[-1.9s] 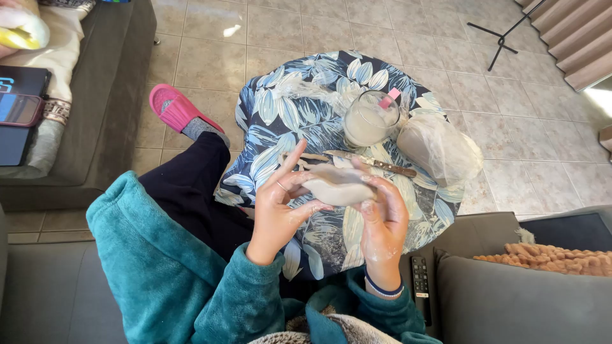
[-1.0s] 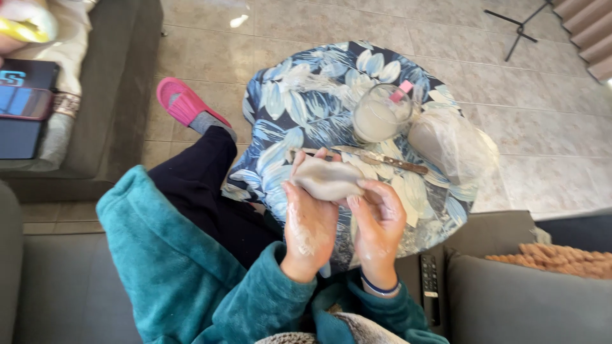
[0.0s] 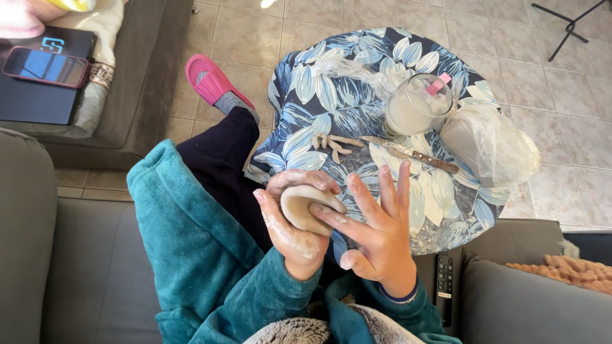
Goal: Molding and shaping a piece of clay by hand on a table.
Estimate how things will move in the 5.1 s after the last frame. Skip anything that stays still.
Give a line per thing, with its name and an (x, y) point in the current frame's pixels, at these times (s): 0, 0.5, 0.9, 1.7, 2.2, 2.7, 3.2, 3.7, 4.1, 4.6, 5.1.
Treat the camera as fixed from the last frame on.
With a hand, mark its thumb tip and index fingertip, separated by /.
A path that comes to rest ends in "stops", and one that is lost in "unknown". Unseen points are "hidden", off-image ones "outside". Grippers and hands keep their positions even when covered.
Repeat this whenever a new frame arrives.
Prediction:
oval clay dish: (308, 206) (313, 178) (340, 175) (388, 173) stops
small clay coil: (347, 140) (347, 140) (347, 140) (347, 137) (346, 136) (355, 144) (462, 195) (416, 191) (382, 189) (342, 186) (453, 205)
left hand: (251, 194)/(307, 183) (259, 163)/(298, 138) (283, 158)/(317, 128) (288, 140)/(318, 127) (278, 140)/(310, 129) (278, 138)/(291, 106) (454, 215)/(460, 142) (423, 164)/(458, 76) (429, 208)/(413, 119) (295, 123)/(290, 68) (431, 237)/(408, 154)
right hand: (346, 261)/(319, 209) (335, 223)/(351, 168) (342, 205)/(349, 174) (379, 171)/(365, 129) (353, 140)/(349, 134) (364, 153)/(364, 140) (528, 182)/(480, 112) (483, 252)/(424, 151) (523, 205)/(469, 106) (399, 234)/(351, 170) (507, 180)/(478, 109)

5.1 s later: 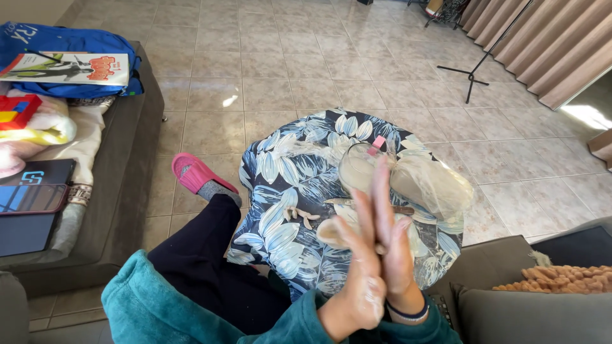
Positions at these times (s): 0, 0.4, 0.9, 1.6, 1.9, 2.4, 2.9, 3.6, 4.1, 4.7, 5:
small clay coil: (381, 249) (299, 262) (399, 261) (372, 257) (360, 256) (340, 242) (326, 233) (345, 205) (340, 208) (327, 221) (323, 224)
left hand: (371, 283)/(337, 213) (232, 233)/(239, 178) (394, 296)/(369, 221) (214, 215)/(213, 177) (327, 248)/(307, 185) (307, 259)/(279, 189) (235, 245)/(232, 179) (330, 221)/(337, 207) (329, 229)/(325, 212) (316, 229)/(320, 218) (315, 232)/(320, 218)
right hand: (411, 219)/(381, 164) (358, 286)/(298, 247) (433, 227)/(421, 170) (355, 282)/(288, 244) (382, 233)/(345, 186) (372, 239)/(328, 190) (335, 233)/(327, 223) (356, 225)/(358, 205) (349, 215)/(347, 197) (341, 229)/(338, 214) (335, 230)/(334, 216)

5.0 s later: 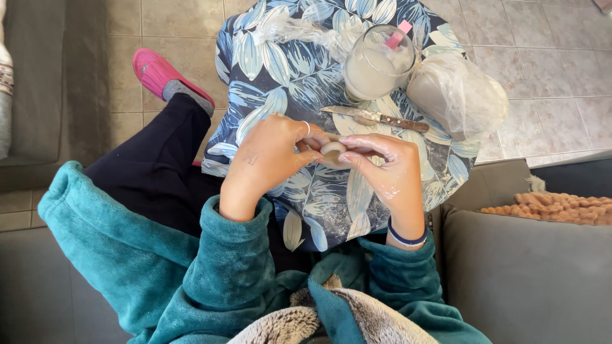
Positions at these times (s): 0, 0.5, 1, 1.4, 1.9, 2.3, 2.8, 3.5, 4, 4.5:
small clay coil: (333, 148) (334, 151) (328, 156) (327, 156) (329, 155) (330, 155) (321, 160) (329, 154) (335, 150) (334, 151)
left hand: (323, 157)/(330, 141) (325, 159)/(332, 140) (318, 178)/(315, 156) (320, 175)/(319, 159) (321, 175)/(318, 157) (317, 173)/(317, 154) (313, 174)/(314, 152) (318, 169)/(316, 153) (320, 169)/(331, 143) (318, 164)/(320, 149)
right hand: (346, 157)/(347, 140) (348, 162)/(349, 144) (341, 171)/(344, 149) (339, 170)/(341, 151) (338, 178)/(342, 150) (338, 169)/(347, 155) (323, 159)/(321, 150) (318, 163)/(316, 154) (340, 168)/(339, 127) (341, 164)/(350, 154)

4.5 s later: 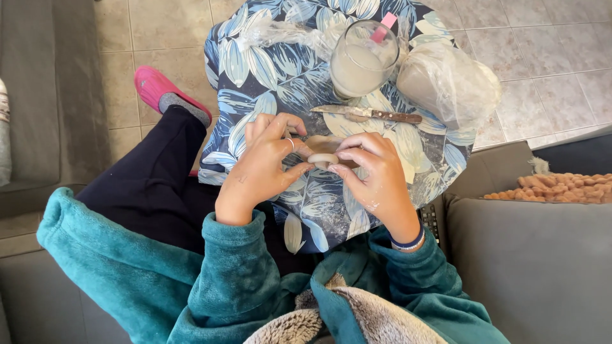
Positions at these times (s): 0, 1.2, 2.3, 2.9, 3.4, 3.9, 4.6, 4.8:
bunch of clay scraps: hidden hidden hidden (276, 134) (285, 135) (267, 130) (305, 133) (317, 142)
left hand: (309, 172)/(309, 157) (332, 181)/(326, 161) (311, 177)/(311, 162) (285, 150)/(265, 103) (275, 138)/(283, 112) (256, 113)/(254, 93) (279, 132)/(274, 100) (367, 186)/(374, 147)
right hand: (332, 171)/(340, 160) (334, 175)/(339, 162) (324, 177)/(335, 167) (332, 186)/(366, 137) (374, 158)/(373, 139) (376, 155)/(370, 142) (349, 174)/(346, 110) (408, 162)/(377, 105)

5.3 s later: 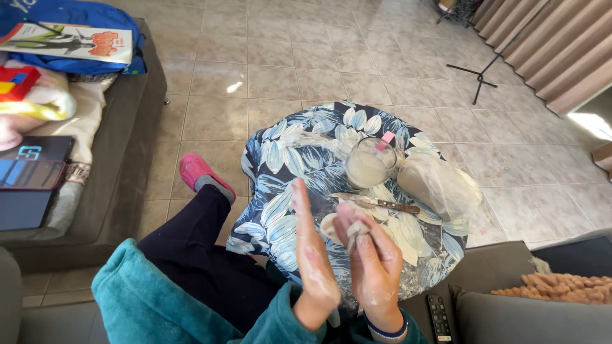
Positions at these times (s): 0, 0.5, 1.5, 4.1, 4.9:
left hand: (310, 243)/(296, 188) (359, 263)/(368, 205) (382, 253)/(378, 206) (365, 310)/(340, 219) (351, 293)/(323, 214)
right hand: (363, 238)/(359, 213) (421, 251)/(361, 216) (447, 302)/(453, 245) (467, 248)/(416, 165) (376, 274)/(351, 189)

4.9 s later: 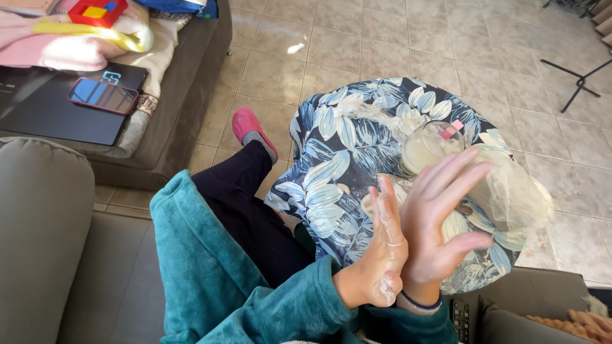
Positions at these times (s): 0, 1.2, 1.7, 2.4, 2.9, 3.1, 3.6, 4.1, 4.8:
bunch of clay scraps: hidden (341, 250) (405, 256) (379, 255) (361, 255) (353, 255) (405, 235) (358, 252) hidden
left hand: (396, 277)/(380, 193) (262, 205)/(283, 147) (379, 265)/(375, 192) (381, 230)/(340, 163) (385, 256)/(377, 182) (324, 228)/(312, 158) (298, 210)/(318, 158) (347, 216)/(337, 156) (369, 246)/(363, 184)
right hand: (435, 264)/(417, 173) (386, 287)/(364, 198) (442, 232)/(407, 163) (408, 249)/(384, 180) (411, 239)/(371, 173) (365, 257)/(343, 195) (433, 228)/(410, 245) (408, 293)/(374, 210) (415, 248)/(376, 183)

